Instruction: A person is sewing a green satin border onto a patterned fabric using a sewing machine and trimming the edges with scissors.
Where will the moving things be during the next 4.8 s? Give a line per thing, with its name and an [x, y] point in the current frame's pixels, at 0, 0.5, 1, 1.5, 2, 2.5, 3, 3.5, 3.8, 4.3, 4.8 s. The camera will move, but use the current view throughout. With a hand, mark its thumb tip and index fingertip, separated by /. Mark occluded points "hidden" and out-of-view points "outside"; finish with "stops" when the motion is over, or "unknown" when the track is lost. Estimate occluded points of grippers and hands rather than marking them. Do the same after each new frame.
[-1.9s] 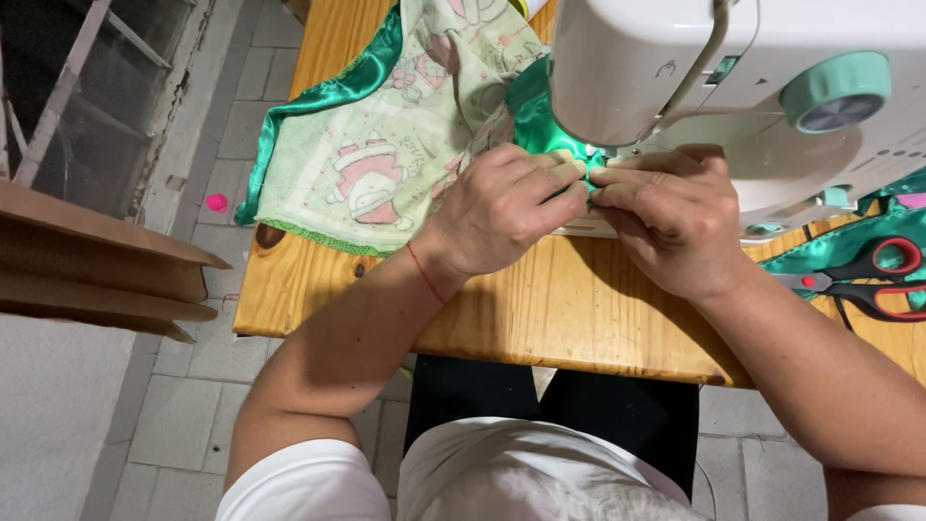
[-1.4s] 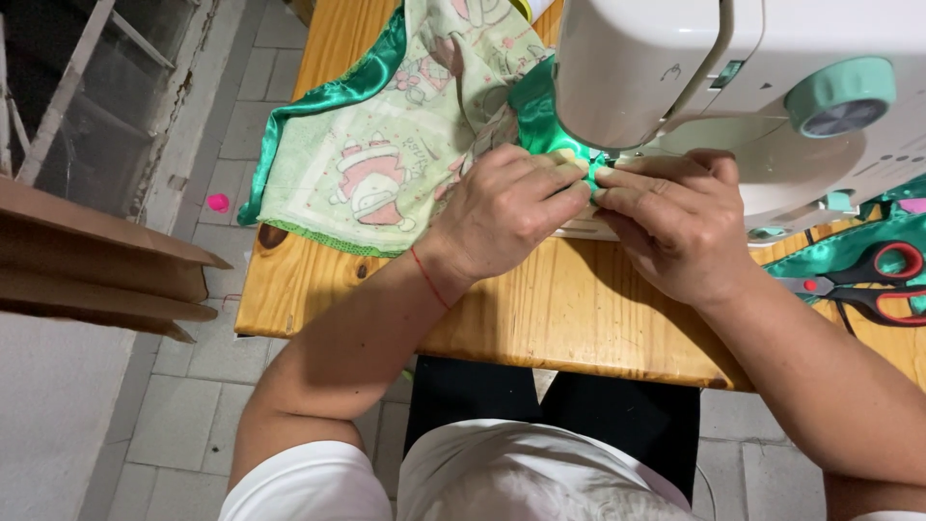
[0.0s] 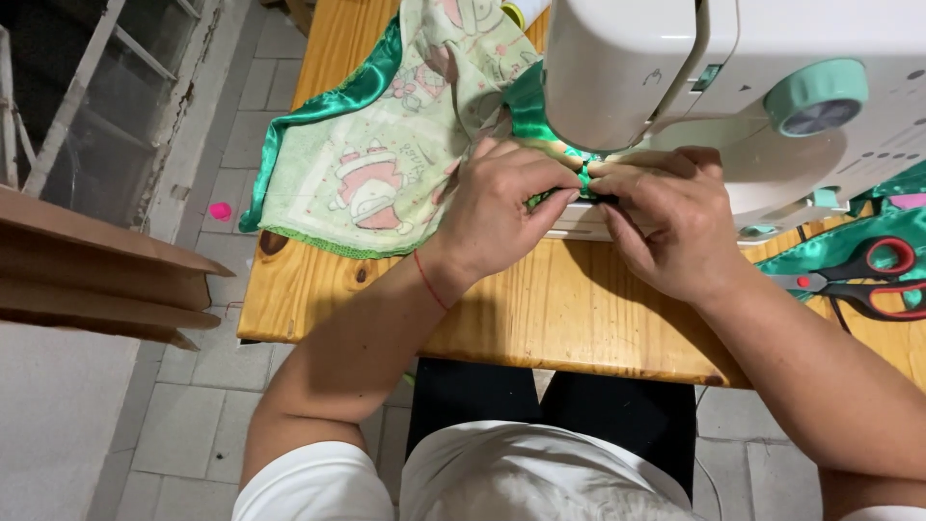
left hand: [576, 190]/[579, 187] [571, 190]/[580, 187] [570, 189]/[572, 186] [488, 179]/[544, 168] [512, 192]/[523, 178] [575, 186]/[569, 182] [566, 173]/[528, 185] [554, 169]/[542, 152] [551, 161]/[552, 151] [572, 208]/[569, 179] [571, 179]/[558, 181]

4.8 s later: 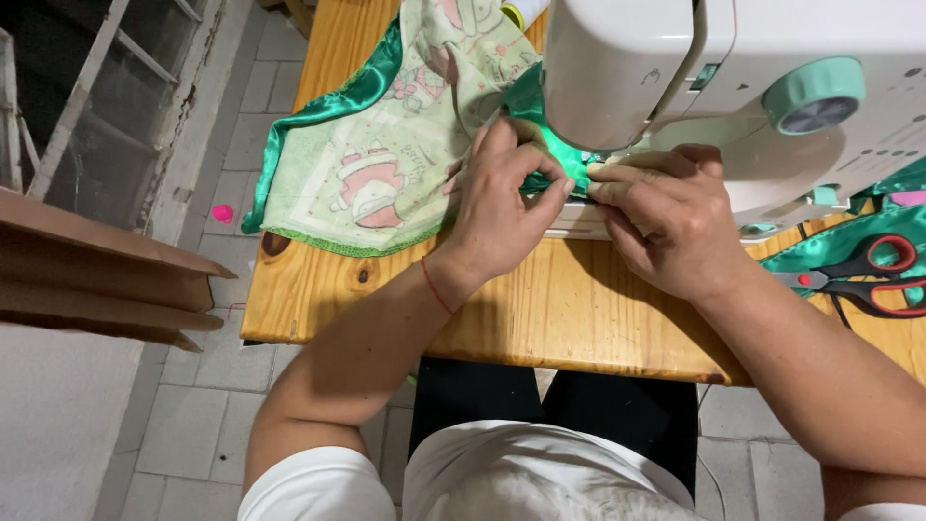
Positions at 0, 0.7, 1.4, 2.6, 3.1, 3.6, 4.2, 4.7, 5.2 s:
left hand: [570, 178]/[557, 181] [567, 186]/[551, 183] [554, 180]/[533, 184] [538, 179]/[521, 181] [529, 169]/[506, 184] [534, 179]/[541, 182] [553, 202]/[564, 199] [573, 190]/[564, 193] [563, 188]/[556, 200]

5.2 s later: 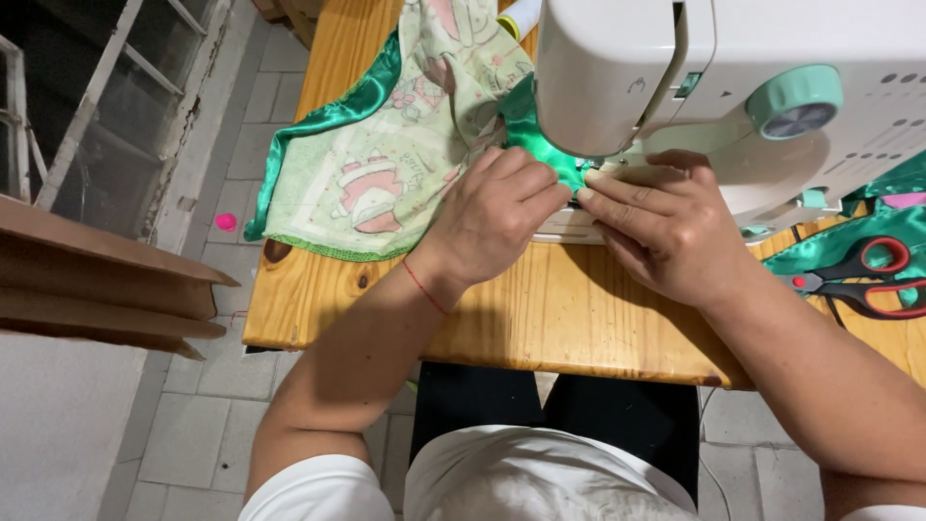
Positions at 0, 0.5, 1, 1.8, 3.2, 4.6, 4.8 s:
left hand: [558, 194]/[551, 206] [553, 198]/[548, 212] [556, 202]/[548, 215] [554, 199]/[552, 207] [548, 179]/[564, 193] stops
right hand: [596, 218]/[581, 206] [607, 220]/[599, 214] [605, 224]/[600, 211] [607, 220]/[598, 204] [596, 219]/[597, 194] [599, 216]/[594, 184] [597, 216]/[592, 182]

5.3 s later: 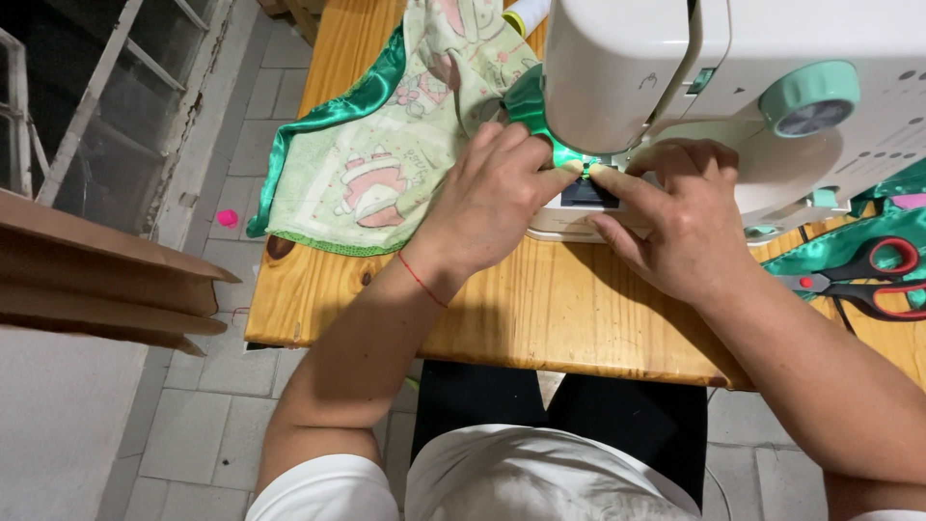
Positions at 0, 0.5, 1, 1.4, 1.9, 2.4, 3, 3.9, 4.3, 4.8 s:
left hand: [561, 177]/[548, 190] [562, 178]/[544, 198] [556, 172]/[545, 190] [560, 174]/[543, 191] [561, 176]/[544, 191] [555, 176]/[542, 189] [554, 178]/[541, 188] [524, 169]/[541, 180] stops
right hand: [598, 214]/[598, 178] [599, 220]/[597, 180] [593, 220]/[597, 177] [597, 224]/[600, 181] [599, 220]/[607, 184] [600, 216]/[607, 181] [600, 215]/[606, 180] [774, 243]/[803, 201] [803, 231]/[815, 195] [815, 227]/[811, 195]

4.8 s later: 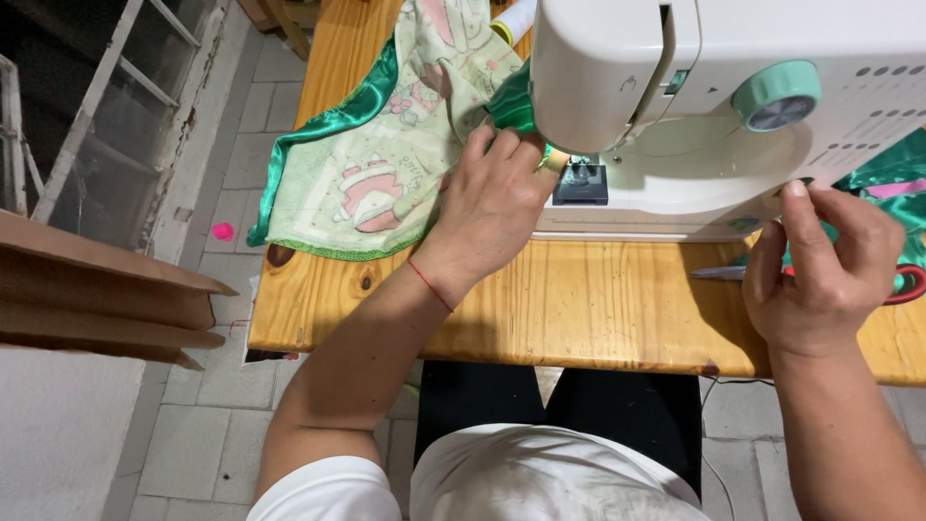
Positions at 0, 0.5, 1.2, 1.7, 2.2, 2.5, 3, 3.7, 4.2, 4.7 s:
patterned fabric with green satin border: [412, 137] [414, 137] [414, 137] [411, 135] [410, 134] [410, 134] [409, 134] [403, 134] [382, 142] [372, 140]
left hand: [516, 170]/[529, 195] [517, 169]/[530, 189] [525, 170]/[545, 175] [525, 170]/[530, 187] [538, 173]/[533, 181] [522, 174]/[528, 194] [522, 136]/[544, 126] [505, 106]/[521, 103] [505, 142]/[506, 135] [508, 191]/[513, 188]
right hand: [795, 216]/[789, 186] [792, 220]/[781, 195] [792, 194]/[778, 194] [749, 211]/[738, 221] [649, 120]/[650, 145] [650, 134]/[649, 152] [650, 136]/[641, 132] [663, 128]/[642, 124] [626, 159]/[625, 164] [574, 187]/[561, 170]

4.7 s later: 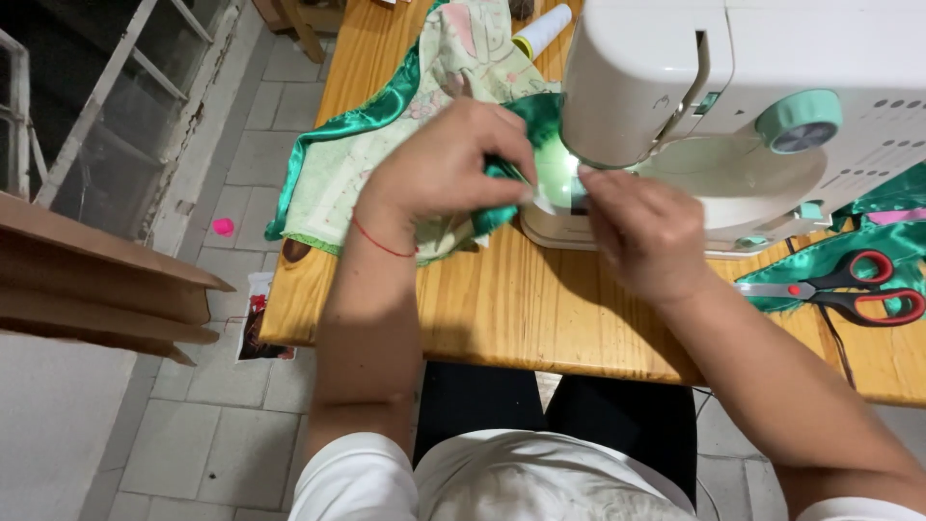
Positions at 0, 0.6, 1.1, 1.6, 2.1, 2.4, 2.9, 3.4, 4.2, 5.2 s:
patterned fabric with green satin border: [405, 137] [443, 140] [405, 125] [412, 140] [397, 186] [390, 211] [390, 211] [419, 218] stops
left hand: [534, 195]/[538, 192] [449, 151]/[439, 150] [558, 49]/[540, 51] [503, 305]/[449, 293] [220, 290]/[249, 278] [71, 315]/[89, 287] [467, 289]/[493, 316] [544, 244]/[548, 217] [541, 254]/[547, 260] [537, 250]/[544, 256]
right hand: [596, 194]/[585, 178] [499, 191]/[486, 172] [573, 145]/[584, 161] [568, 228]/[534, 209] [505, 246]/[488, 233] [491, 290]/[478, 271] [492, 363]/[449, 247] [536, 262]/[543, 200] [547, 258]/[547, 230] [559, 244]/[553, 257]

